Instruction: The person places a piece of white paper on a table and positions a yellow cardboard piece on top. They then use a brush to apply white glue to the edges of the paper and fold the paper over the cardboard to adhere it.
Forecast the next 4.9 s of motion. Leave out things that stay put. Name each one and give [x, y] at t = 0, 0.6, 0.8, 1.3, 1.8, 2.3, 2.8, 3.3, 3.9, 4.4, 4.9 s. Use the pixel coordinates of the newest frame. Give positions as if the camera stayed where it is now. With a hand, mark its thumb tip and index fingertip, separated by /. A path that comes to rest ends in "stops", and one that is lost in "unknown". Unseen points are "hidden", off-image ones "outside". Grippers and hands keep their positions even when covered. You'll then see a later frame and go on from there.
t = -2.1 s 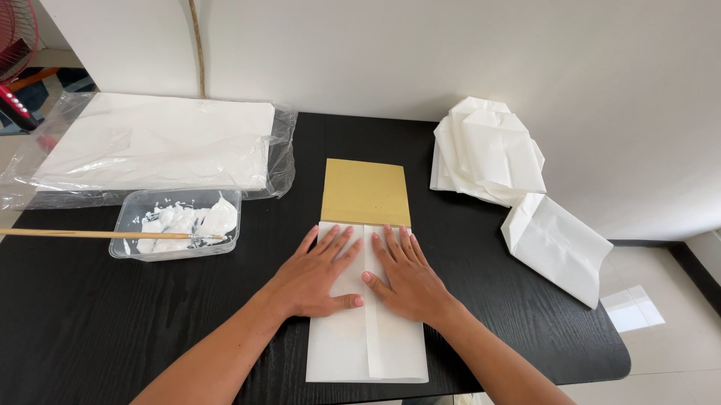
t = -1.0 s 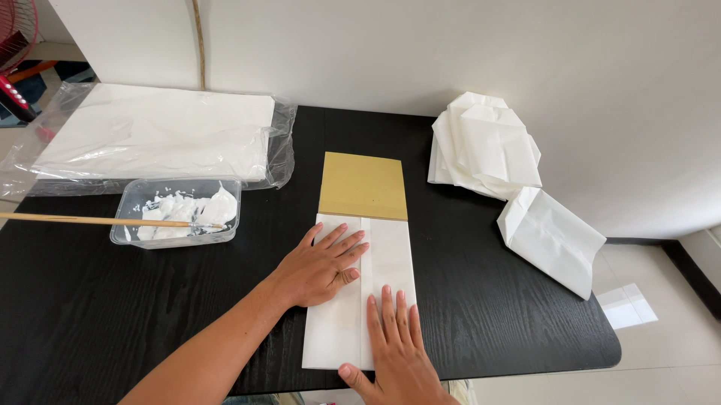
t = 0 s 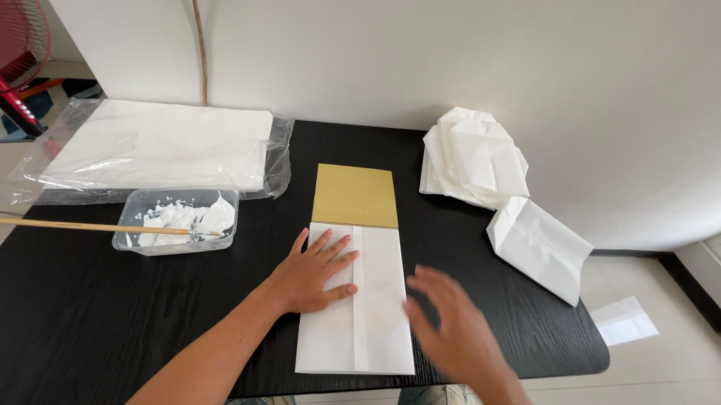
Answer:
folded white paper sheet: [355, 298] [354, 295] [354, 295] [352, 298] [321, 301] [310, 301] [310, 304] [311, 302] [315, 295] stops
yellow cardboard piece: [355, 200] [353, 198] [352, 200] [355, 202] [358, 211] [357, 213] [356, 215] [359, 210] [366, 205] stops
left hand: [356, 289]/[357, 252] [409, 280]/[345, 250] [414, 270]/[344, 246] [386, 271]/[336, 239] [390, 297]/[321, 235] [378, 298]/[302, 234] [361, 280]/[300, 240] [360, 279]/[305, 242] stops
right hand: [407, 305]/[410, 282] [360, 187]/[376, 173] [360, 187]/[373, 175] [356, 187]/[375, 176] [361, 188]/[392, 180] [361, 189]/[393, 181] [362, 190]/[388, 197] [368, 181]/[399, 188] [388, 161]/[406, 184] stops

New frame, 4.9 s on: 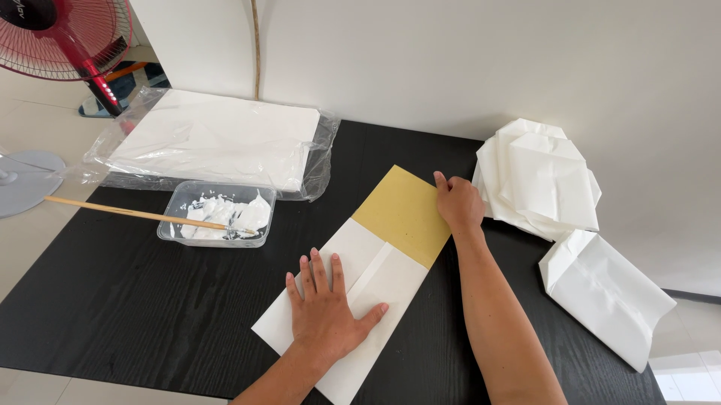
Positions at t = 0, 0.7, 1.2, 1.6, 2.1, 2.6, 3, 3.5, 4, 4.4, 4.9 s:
folded white paper sheet: [342, 306] [343, 306] [347, 321] [355, 324] [368, 324] [370, 326] [363, 328] [360, 323] [364, 318] stops
yellow cardboard piece: [407, 217] [398, 217] [388, 218] [386, 218] [382, 218] [380, 218] [380, 218] [380, 218] [381, 214] [383, 215] [384, 207]
left hand: [387, 303]/[332, 254] [376, 297]/[329, 257] [372, 314]/[322, 272] [324, 332]/[335, 297] [314, 330]/[336, 301] outside/[340, 300] [368, 293]/[373, 264] [381, 298]/[384, 265] [385, 303]/[389, 257] [386, 305]/[390, 260] [389, 312]/[394, 263]
right hand: [440, 174]/[451, 200] [415, 190]/[432, 190] [408, 282]/[414, 259] [397, 302]/[412, 262] [395, 301]/[406, 262] [386, 307]/[402, 271] [365, 357]/[381, 305] [420, 246]/[421, 227] [389, 206]/[416, 187] [397, 177]/[424, 190] [407, 157]/[426, 180]

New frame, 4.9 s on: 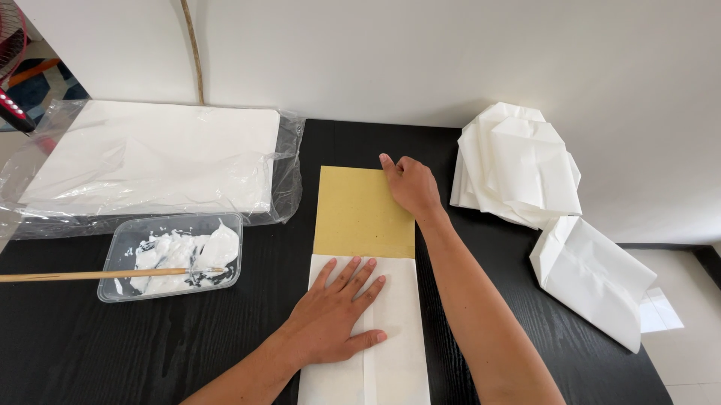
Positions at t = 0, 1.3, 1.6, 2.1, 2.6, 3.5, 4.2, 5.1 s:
folded white paper sheet: [363, 341] [368, 338] [371, 340] [372, 346] [365, 344] [375, 332] [378, 327] [369, 344]
wooden glue brush: [96, 275] [96, 275] [96, 275] [96, 275] [96, 275] [67, 270] [228, 139] [561, 200]
left hand: [386, 333]/[385, 278] [386, 361]/[383, 291] [382, 357]/[378, 289] [377, 347]/[374, 285] [368, 323]/[374, 279] [376, 303]/[377, 265] [376, 307]/[379, 269] [423, 320]/[393, 264]
right hand: [383, 156]/[406, 180] [381, 162]/[394, 169] [398, 228]/[399, 213] [377, 326]/[395, 268] outside/[390, 345] [72, 301]/[93, 263] [214, 145]/[222, 139] [618, 195]/[613, 193]

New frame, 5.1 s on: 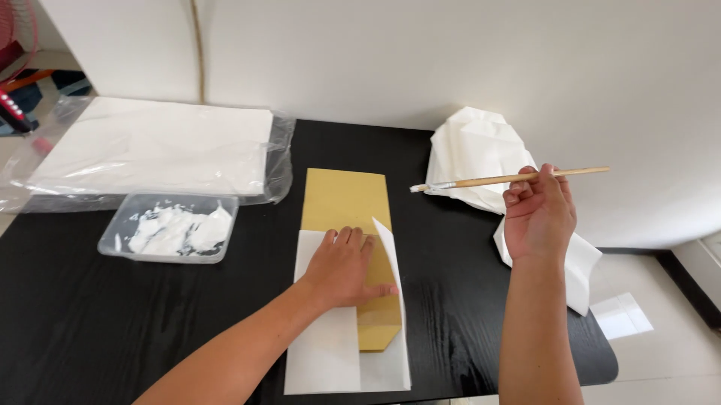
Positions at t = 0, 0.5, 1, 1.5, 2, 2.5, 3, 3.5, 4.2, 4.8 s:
folded white paper sheet: [347, 312] [374, 313] [366, 313] [351, 312] stops
wooden glue brush: [509, 179] [534, 219] [516, 222] [507, 222] [507, 218] stops
left hand: [395, 286]/[370, 242] [410, 266]/[402, 236] [394, 284]/[394, 231] [406, 259]/[398, 233] [406, 261]/[407, 240] [411, 264]/[409, 240] stops
right hand: [551, 171]/[548, 170] [566, 204]/[566, 201] [547, 209]/[544, 204] [527, 208]/[529, 205] [519, 207]/[522, 200] [520, 204]/[525, 204] stops

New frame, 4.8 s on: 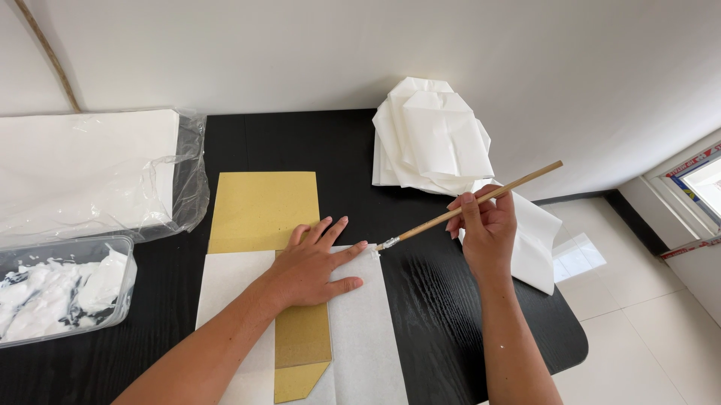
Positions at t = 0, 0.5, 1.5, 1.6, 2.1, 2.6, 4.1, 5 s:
wooden glue brush: [467, 206] [515, 241] [472, 285] [472, 285] [471, 287] [477, 292] [469, 296] [480, 324]
right hand: [471, 193]/[477, 193] [515, 230]/[524, 236] [460, 277]/[469, 281] [461, 278]/[471, 281] [458, 280]/[466, 283] [468, 285]/[477, 288] [449, 289]/[458, 288] [456, 313]/[465, 313]

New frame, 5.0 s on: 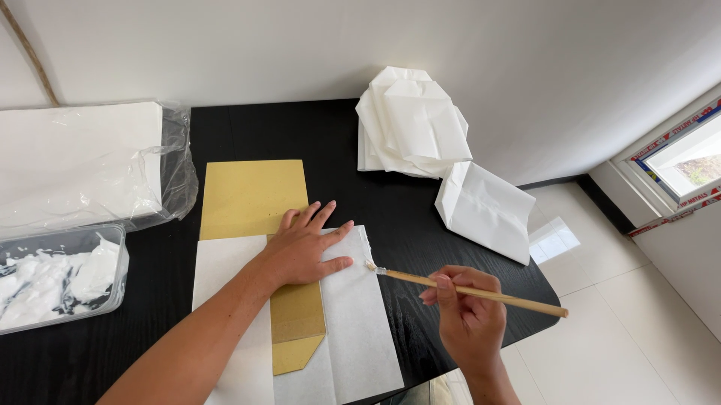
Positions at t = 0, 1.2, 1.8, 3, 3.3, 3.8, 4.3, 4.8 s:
wooden glue brush: [464, 289] [482, 318] [488, 374] [510, 361] [470, 319] [438, 291] [446, 313] [468, 362]
right hand: [442, 281]/[451, 280] [467, 307]/[470, 306] [467, 368]/[464, 365] [479, 341]/[474, 330] [440, 304]/[438, 303] [410, 283]/[409, 276] [415, 305]/[417, 302] [434, 349]/[435, 344]

